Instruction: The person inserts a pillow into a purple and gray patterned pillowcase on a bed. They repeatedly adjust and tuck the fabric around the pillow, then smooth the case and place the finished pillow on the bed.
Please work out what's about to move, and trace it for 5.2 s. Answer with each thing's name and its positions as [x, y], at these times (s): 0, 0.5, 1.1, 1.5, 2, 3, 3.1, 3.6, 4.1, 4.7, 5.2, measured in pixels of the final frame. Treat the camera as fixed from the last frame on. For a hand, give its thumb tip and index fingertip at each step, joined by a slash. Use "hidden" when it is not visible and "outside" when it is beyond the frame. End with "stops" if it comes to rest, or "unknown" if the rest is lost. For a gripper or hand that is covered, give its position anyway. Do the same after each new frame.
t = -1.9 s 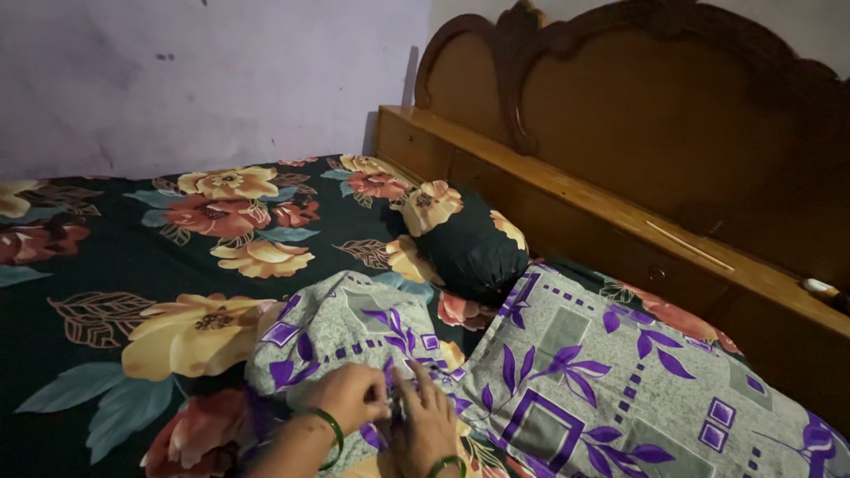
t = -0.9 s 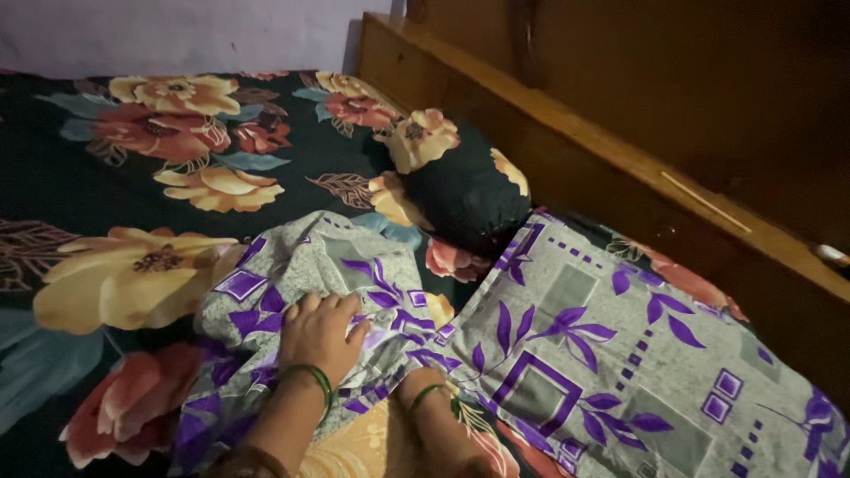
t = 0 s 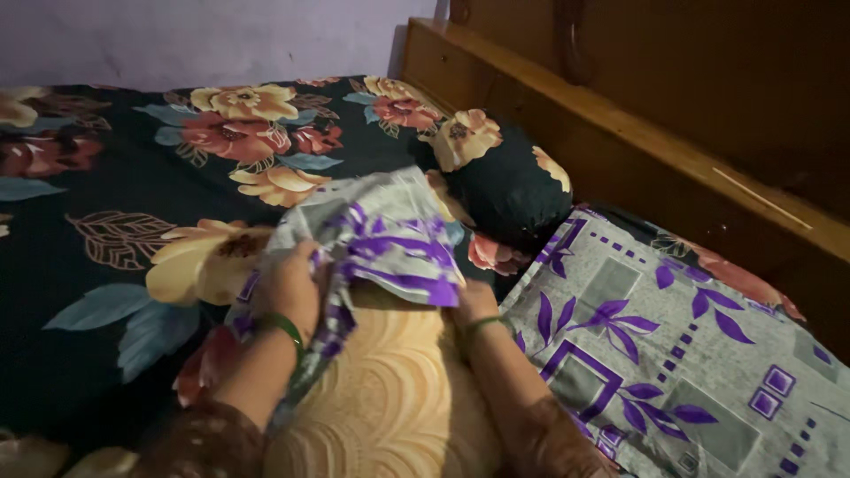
purple and gray patterned pillowcase: [352, 250] [344, 259] [365, 327] [368, 321] [367, 321] [349, 303] [356, 318] [511, 305] [480, 310] [427, 336] [415, 353]
yellow scallop-patterned pillow: [385, 398] [581, 358] outside outside [549, 450] [614, 454] [627, 463] outside outside outside outside
left hand: [320, 263]/[317, 251] [299, 263]/[295, 241] [360, 341]/[354, 321] [363, 331]/[364, 319] [367, 330]/[368, 322] [417, 285]/[418, 281] [435, 275]/[444, 268] [547, 314]/[525, 294] [481, 369]/[488, 331] [382, 421]/[381, 396] [387, 433]/[378, 411]
right hand: [445, 279]/[447, 286] [501, 206]/[528, 213] outside [449, 375]/[464, 365] [431, 378]/[429, 368] [485, 339]/[507, 338] [486, 347]/[508, 328] [513, 336]/[519, 294] [531, 314]/[543, 282] [575, 306]/[579, 295] [529, 351]/[531, 338]

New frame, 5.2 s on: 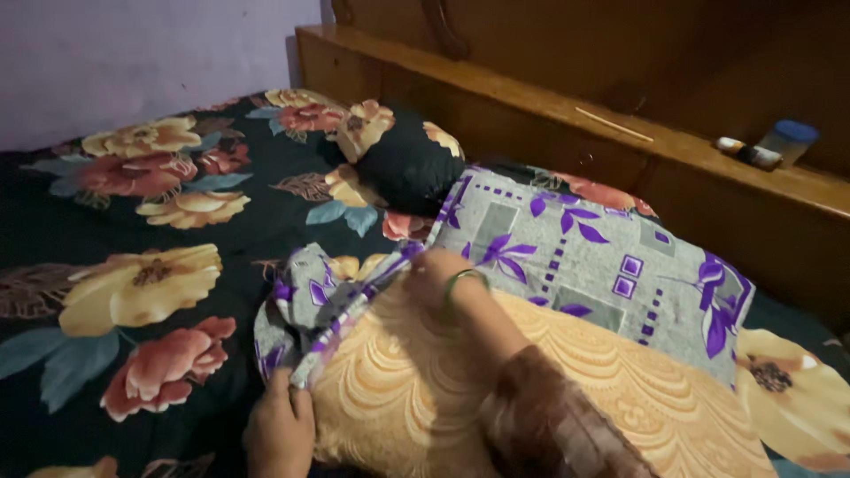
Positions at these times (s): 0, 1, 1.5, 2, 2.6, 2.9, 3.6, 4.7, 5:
purple and gray patterned pillowcase: [312, 312] [301, 287] [310, 274] [300, 302] [311, 298] [329, 304] [329, 305] [322, 372] [315, 351]
yellow scallop-patterned pillow: [518, 392] [523, 366] [534, 360] [530, 378] [526, 382] [536, 391] [535, 398] [556, 395] [549, 389]
left hand: [302, 385]/[294, 370] [310, 334]/[294, 333] [343, 300]/[325, 296] [372, 301]/[373, 298] [354, 311]/[350, 319] [408, 311]/[402, 317] [421, 310]/[389, 299] [349, 228]/[340, 236] [396, 182]/[381, 197]
right hand: [408, 285]/[414, 276] [352, 341]/[374, 305] [371, 331]/[384, 298] [365, 325]/[387, 287] [397, 325]/[412, 296] [416, 304]/[431, 292] [422, 283]/[447, 292] [392, 298]/[422, 254] [390, 313]/[417, 265]

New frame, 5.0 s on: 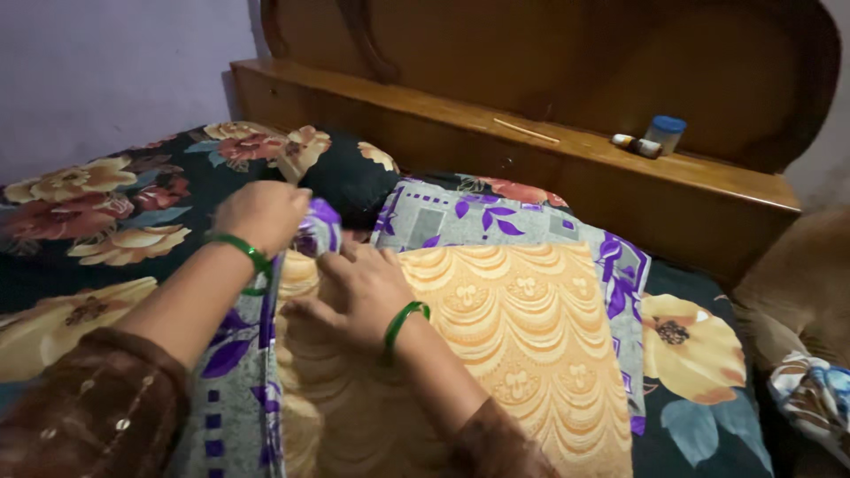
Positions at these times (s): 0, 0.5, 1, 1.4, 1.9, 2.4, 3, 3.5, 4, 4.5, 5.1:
purple and gray patterned pillowcase: [242, 358] [241, 311] [239, 369] [254, 375] [249, 371] [232, 349] [249, 327] [282, 430] [284, 430] [270, 387] [277, 372]
yellow scallop-patterned pillow: [452, 358] [458, 365] [458, 358] [458, 362] [441, 344] [433, 322] [458, 308] [474, 338] [482, 345] [477, 351] [487, 357]
left hand: [305, 194]/[296, 209] [360, 221]/[347, 231] [318, 362]/[295, 349] [315, 420]/[289, 423] [287, 439]/[238, 440] [276, 372]/[255, 405] [324, 318]/[319, 337] [335, 323]/[295, 323] [348, 306]/[345, 318] [374, 327]/[346, 322] [336, 316]/[324, 309]
right hand: [301, 310]/[327, 265] [334, 293]/[342, 254] [333, 344]/[338, 314] [337, 441]/[309, 401] [329, 398]/[321, 339] [327, 325]/[328, 294] [336, 302]/[335, 268] [356, 366]/[345, 325] [363, 379]/[369, 314] [403, 331]/[402, 326] [373, 314]/[384, 316]

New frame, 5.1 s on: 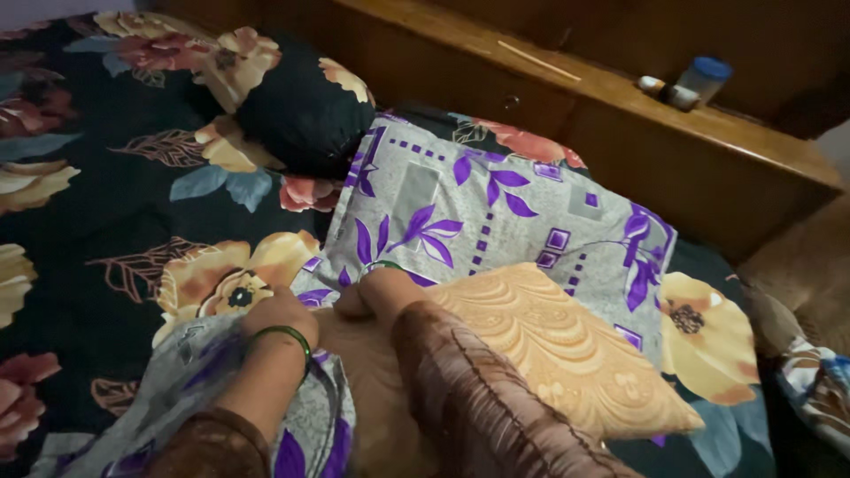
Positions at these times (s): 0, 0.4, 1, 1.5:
purple and gray patterned pillowcase: [212, 385] [223, 373] [200, 400] [200, 365]
yellow scallop-patterned pillow: [485, 358] [480, 357] [491, 366] [611, 461]
left hand: [294, 308]/[277, 295] [291, 302]/[290, 307] [272, 247]/[267, 254] [509, 205]/[493, 215]
right hand: [344, 303]/[356, 302] [340, 304]/[354, 312] [324, 309]/[366, 277] [472, 313]/[477, 212]

